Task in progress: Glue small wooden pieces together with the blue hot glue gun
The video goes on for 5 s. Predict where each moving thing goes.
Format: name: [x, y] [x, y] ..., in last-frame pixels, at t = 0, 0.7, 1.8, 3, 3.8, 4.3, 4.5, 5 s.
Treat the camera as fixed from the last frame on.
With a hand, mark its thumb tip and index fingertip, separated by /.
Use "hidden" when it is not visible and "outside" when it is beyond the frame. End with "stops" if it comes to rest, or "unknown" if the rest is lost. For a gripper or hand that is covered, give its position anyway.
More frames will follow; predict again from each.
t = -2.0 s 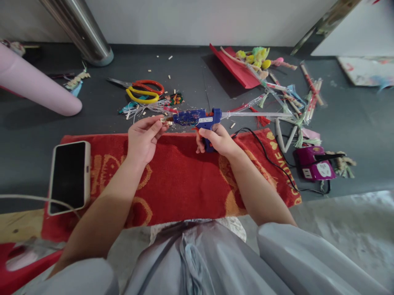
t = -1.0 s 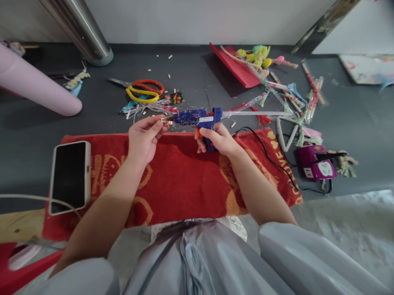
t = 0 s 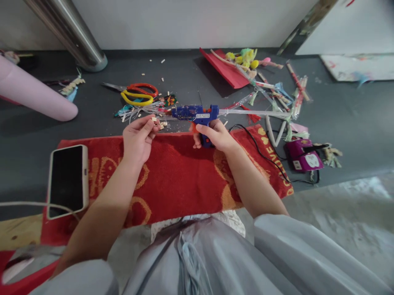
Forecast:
blue hot glue gun: [198, 116] [269, 112] [260, 121] stops
small wooden piece: [155, 119] [155, 119] [133, 113] [124, 114] [128, 114] [151, 122] [155, 123] [160, 124]
small wooden piece: hidden hidden hidden hidden [148, 132] [163, 127] stops
left hand: [156, 118]/[152, 117] [156, 118]/[153, 117] [133, 113]/[131, 113] [121, 114]/[122, 113] [122, 115]/[127, 112] [151, 121]/[150, 118] [155, 123]/[154, 120] [160, 126]/[157, 121]
right hand: [194, 125]/[192, 131] [271, 126]/[275, 111] [172, 119]/[168, 120] [142, 127]/[143, 132] [150, 133]/[151, 135] [159, 127]/[162, 122] [162, 123]/[164, 121] [162, 123]/[162, 124]

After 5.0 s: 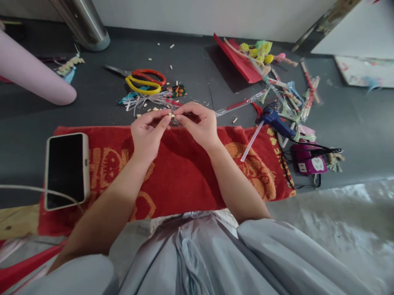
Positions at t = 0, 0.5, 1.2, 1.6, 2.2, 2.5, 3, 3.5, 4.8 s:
left hand: [170, 117]/[167, 111] [170, 118]/[170, 112] [171, 116]/[169, 112] [173, 116]/[171, 116] [174, 119]/[172, 118] stops

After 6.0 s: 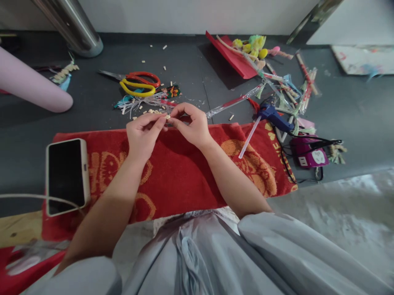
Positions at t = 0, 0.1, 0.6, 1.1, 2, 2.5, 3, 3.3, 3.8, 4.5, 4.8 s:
blue hot glue gun: [271, 114] [271, 114] [271, 114] [271, 114] [271, 114] [271, 114] [268, 112] [267, 112] [304, 84] [221, 84] [208, 88]
right hand: [167, 117]/[169, 118] [167, 117]/[167, 115] [168, 119]/[164, 117] [167, 120]/[165, 119] [169, 118]/[163, 116] [199, 111]/[193, 114] unknown

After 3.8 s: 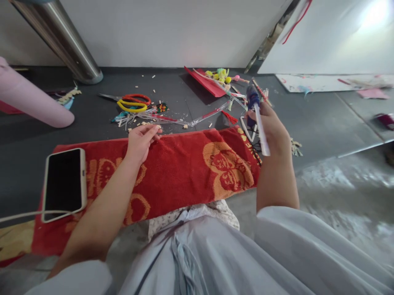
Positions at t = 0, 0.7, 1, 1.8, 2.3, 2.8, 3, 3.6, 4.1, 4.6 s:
blue hot glue gun: [253, 99] [192, 99] [184, 102] [184, 110] [181, 112] [180, 107] [179, 107] [178, 108] stops
small wooden piece: [160, 127] [159, 127] [159, 126] [148, 121] [150, 122] [171, 136] [171, 136] [170, 134] stops
left hand: [160, 127]/[158, 127] [160, 127]/[158, 127] [158, 126]/[158, 127] [147, 119]/[148, 123] [151, 120]/[151, 122] [172, 137]/[171, 137] [172, 135]/[172, 138] [172, 137]/[170, 139] stops
right hand: [246, 114]/[248, 108] [189, 116]/[197, 116] [180, 114]/[187, 117] [180, 119]/[183, 128] [179, 125]/[183, 132] [170, 136]/[177, 129] [169, 137]/[173, 125] [169, 133]/[170, 123] [168, 133]/[170, 124] [168, 133]/[170, 126]

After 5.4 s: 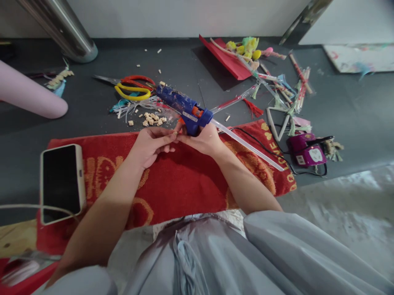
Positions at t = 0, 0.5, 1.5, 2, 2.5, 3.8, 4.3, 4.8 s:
small wooden piece: [176, 135] [175, 131] [146, 113] stops
left hand: [180, 137]/[175, 136] [175, 132]/[172, 133] [144, 111]/[147, 117] [147, 111]/[146, 118] [147, 110]/[146, 118] [147, 111]/[148, 118] [147, 112]/[149, 118] [145, 115]/[150, 117]
right hand: [172, 139]/[176, 130] [174, 130]/[178, 126] [184, 122]/[187, 138] [185, 122]/[189, 141] [186, 122]/[190, 141] [188, 121]/[191, 140] stops

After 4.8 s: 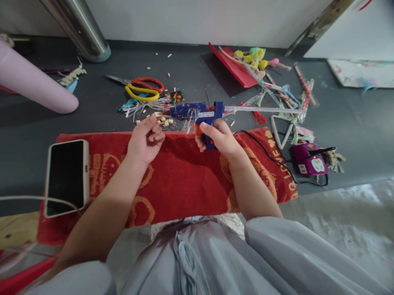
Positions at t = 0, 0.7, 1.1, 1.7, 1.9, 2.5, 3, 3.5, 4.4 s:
blue hot glue gun: [199, 112] [204, 110] [234, 97] [241, 115] [236, 115] [239, 117] stops
small wooden piece: [157, 114] [158, 114] [156, 113] [157, 113] [155, 113] [139, 108] [132, 109] stops
left hand: [154, 116]/[159, 117] [154, 114]/[159, 116] [154, 112]/[157, 116] [156, 111]/[158, 116] [156, 110]/[157, 116] [137, 106]/[140, 112] [129, 110]/[133, 113] stops
right hand: [199, 122]/[199, 140] [203, 119]/[201, 136] [229, 118]/[229, 112] [249, 129]/[252, 114] [242, 127]/[246, 113] [208, 116]/[204, 116] [180, 106]/[176, 108] [180, 105]/[175, 106] [179, 89]/[176, 91]

